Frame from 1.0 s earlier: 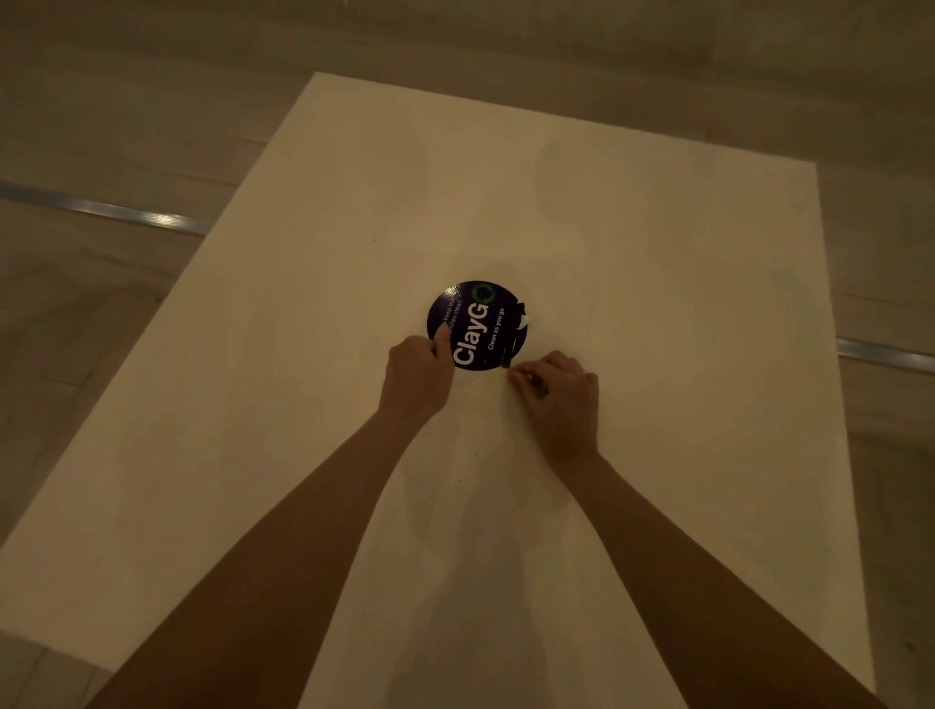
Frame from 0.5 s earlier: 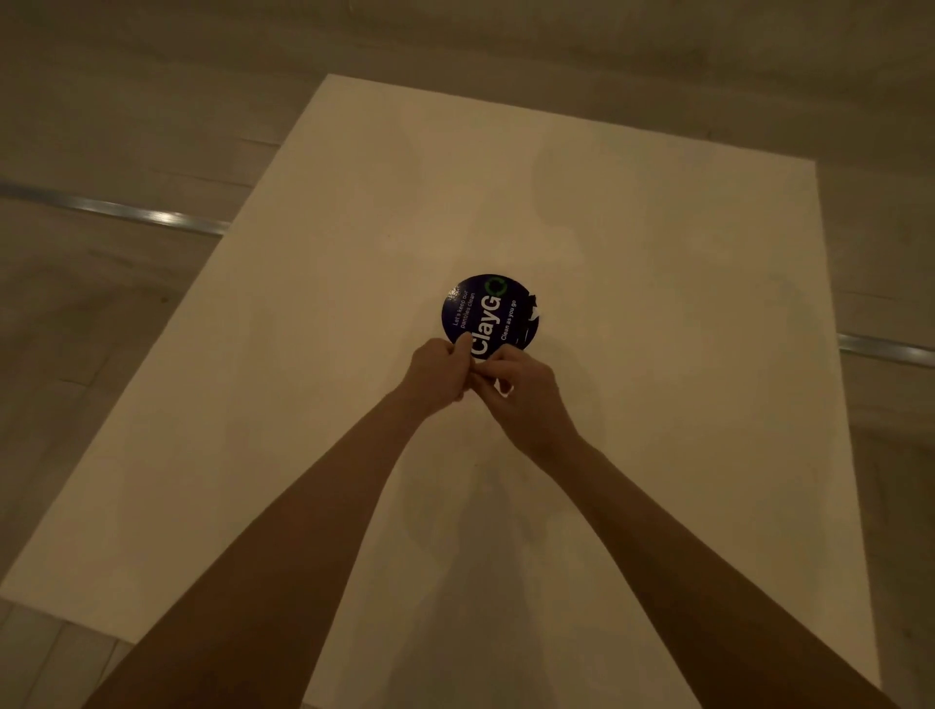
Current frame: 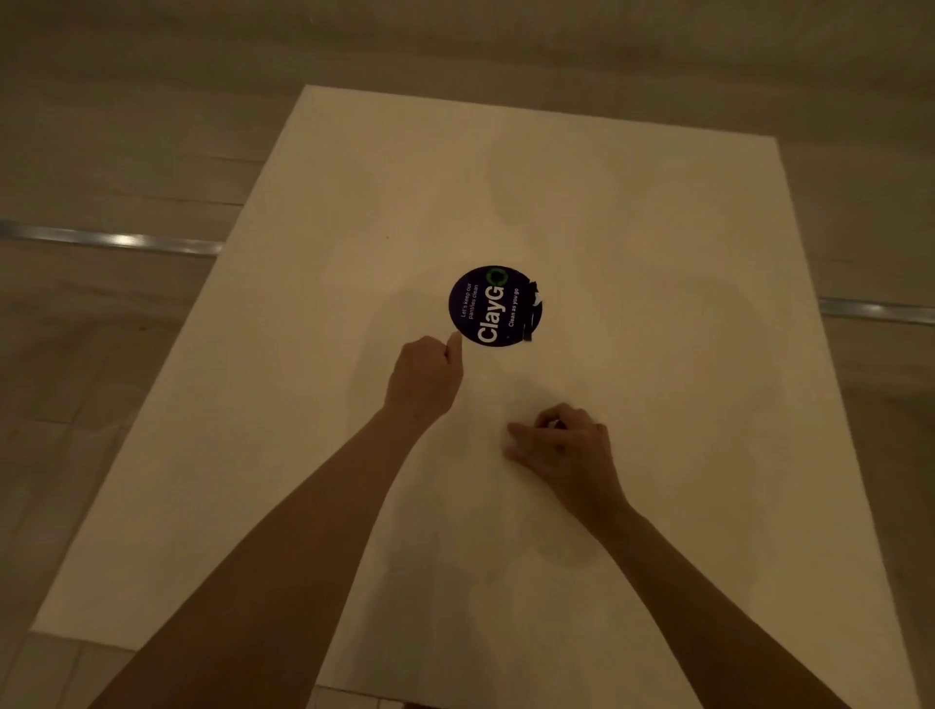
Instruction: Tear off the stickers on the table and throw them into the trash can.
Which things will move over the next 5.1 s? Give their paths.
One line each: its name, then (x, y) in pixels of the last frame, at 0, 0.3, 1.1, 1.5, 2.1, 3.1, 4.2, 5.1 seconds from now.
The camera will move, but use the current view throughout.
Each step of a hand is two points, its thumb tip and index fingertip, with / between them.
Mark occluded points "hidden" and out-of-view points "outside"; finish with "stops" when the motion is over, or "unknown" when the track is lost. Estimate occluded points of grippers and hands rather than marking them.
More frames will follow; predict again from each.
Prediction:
small torn dark sticker scraps: hidden hidden (450, 381) hidden hidden (373, 269) hidden hidden
left hand: (455, 327)/(443, 376) (451, 338)/(441, 387) (445, 341)/(443, 393) (390, 285)/(372, 325) (328, 228)/(307, 262) (378, 243)/(367, 281) (222, 342)/(231, 395) (277, 339)/(280, 391)
right hand: (507, 447)/(507, 428) (499, 441)/(499, 435) (439, 392)/(434, 387) (431, 323)/(434, 312) (393, 238)/(399, 229) (364, 274)/(356, 277) (307, 407)/(307, 386) (293, 378)/(297, 380)

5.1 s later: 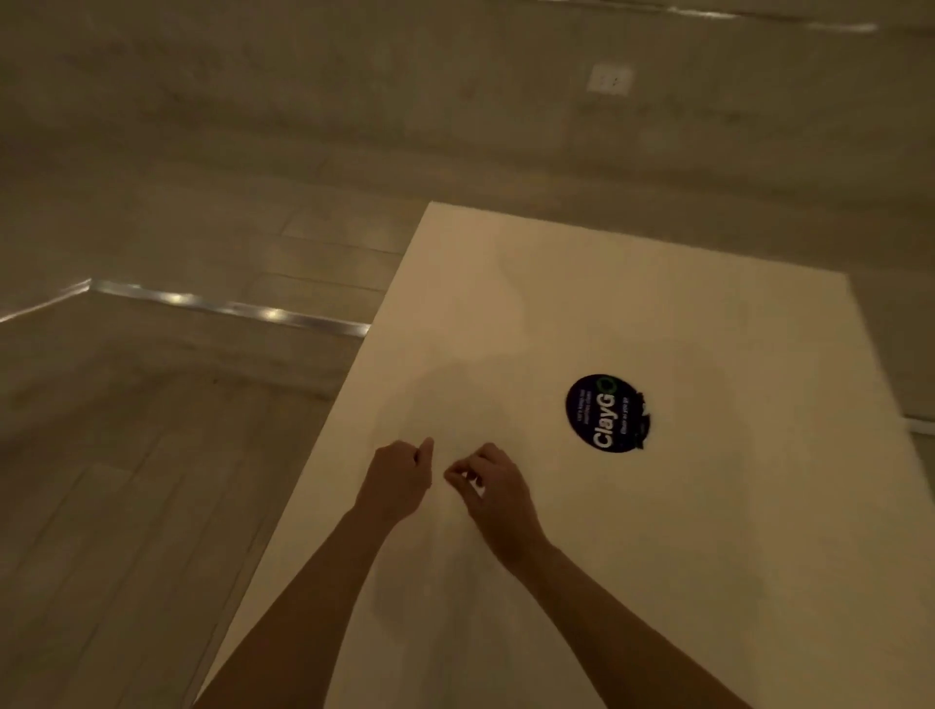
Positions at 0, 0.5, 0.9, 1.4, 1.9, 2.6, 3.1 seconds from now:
left hand: (427, 436)/(423, 483) (723, 478)/(714, 533) outside/(923, 642) outside outside (831, 624)/(814, 622) unknown
right hand: (448, 475)/(447, 477) (740, 530)/(718, 525) outside outside outside (883, 619)/(869, 619) unknown

